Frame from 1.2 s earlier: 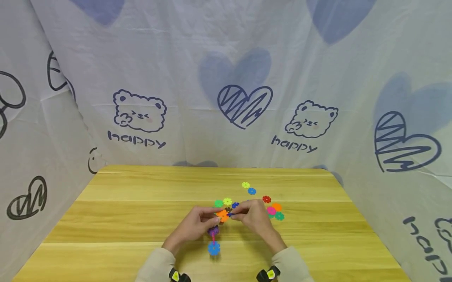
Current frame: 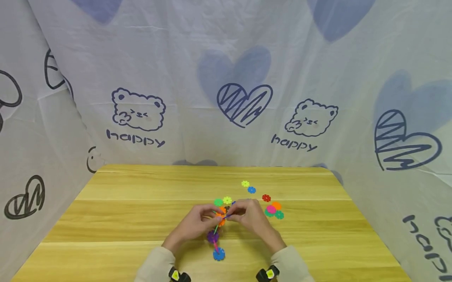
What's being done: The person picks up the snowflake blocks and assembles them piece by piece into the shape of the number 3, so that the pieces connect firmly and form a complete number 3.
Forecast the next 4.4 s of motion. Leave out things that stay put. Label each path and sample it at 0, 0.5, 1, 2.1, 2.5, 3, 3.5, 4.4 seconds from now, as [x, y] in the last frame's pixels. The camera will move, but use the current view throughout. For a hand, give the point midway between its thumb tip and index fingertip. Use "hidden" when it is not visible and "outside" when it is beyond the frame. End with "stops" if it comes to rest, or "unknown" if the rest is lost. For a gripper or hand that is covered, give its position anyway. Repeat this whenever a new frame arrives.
pink snowflake block: [271, 209] hidden hidden [268, 207] [261, 204] [249, 208] [240, 210] [233, 213]
right hand: [225, 213] [249, 201] [263, 203] [260, 204] [252, 202] [244, 201] [236, 204] [231, 206]

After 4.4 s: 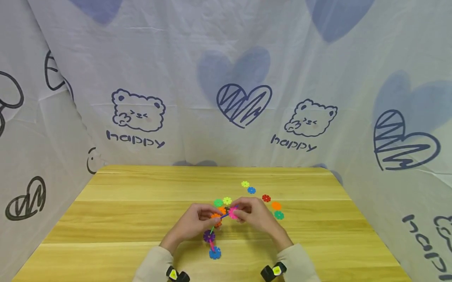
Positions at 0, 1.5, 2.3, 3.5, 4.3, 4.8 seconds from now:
multicolored snowflake block chain: [209, 236] [208, 240] [209, 236] [214, 243] stops
pink snowflake block: [233, 213] [230, 220] [230, 211] [223, 211] stops
right hand: [231, 207] [227, 212] [231, 205] [255, 201] [261, 210] [262, 210]

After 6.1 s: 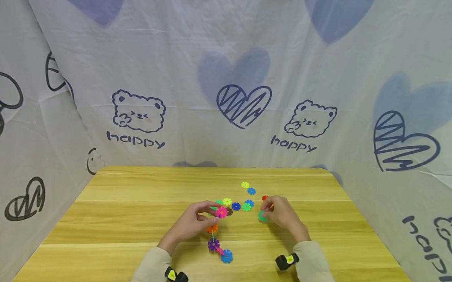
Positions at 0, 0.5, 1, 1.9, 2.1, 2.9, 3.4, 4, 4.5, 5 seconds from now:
teal green snowflake block: [263, 216] [257, 213] [249, 212] [237, 213] [235, 212] [232, 214] stops
right hand: [259, 209] [253, 207] [247, 208] [237, 208] [236, 209] [232, 211] [232, 211] stops

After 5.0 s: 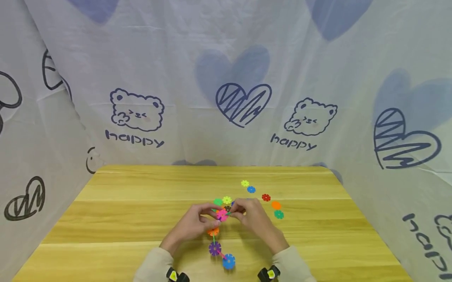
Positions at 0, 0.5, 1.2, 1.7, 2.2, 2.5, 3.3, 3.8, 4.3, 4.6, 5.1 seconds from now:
dark blue snowflake block: [219, 220] [218, 223] [214, 227] [210, 229] stops
pink snowflake block: [222, 215] [221, 214] [216, 216] [212, 219] stops
teal green snowflake block: [230, 214] [229, 213] hidden hidden hidden hidden [218, 216] stops
orange snowflake block: [277, 205] [277, 205] [277, 205] [277, 205] [276, 204] [276, 204] [257, 202] [247, 200] [238, 205] [231, 208] [228, 212]
right hand: [228, 210] [228, 208] [242, 202] [270, 197] [269, 200] [269, 201] [252, 196] [243, 195] [234, 199] [228, 202] [225, 205]

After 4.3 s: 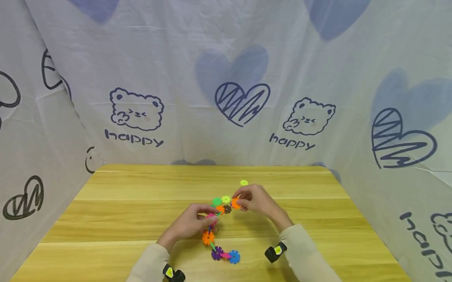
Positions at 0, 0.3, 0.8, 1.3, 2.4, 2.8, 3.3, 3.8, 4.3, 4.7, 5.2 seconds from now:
orange snowflake block: [237, 204] [229, 207] [226, 210] [226, 211] [227, 214] [226, 214] [221, 211] stops
right hand: [233, 198] [227, 201] [224, 204] [223, 205] [224, 206] [222, 207] [245, 198] [270, 205] [272, 211] stops

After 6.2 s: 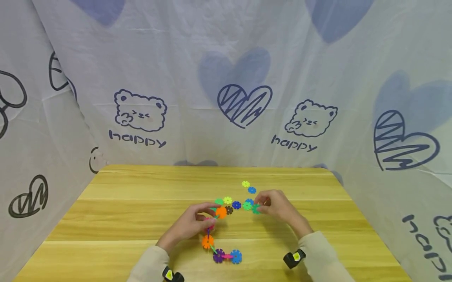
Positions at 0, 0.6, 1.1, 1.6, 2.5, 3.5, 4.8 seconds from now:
teal green snowflake block: [256, 209] [246, 208] [239, 209] [233, 211] [232, 213] [231, 212] [225, 215]
right hand: [253, 204] [244, 204] [239, 206] [233, 209] [232, 210] [230, 208] [224, 210]

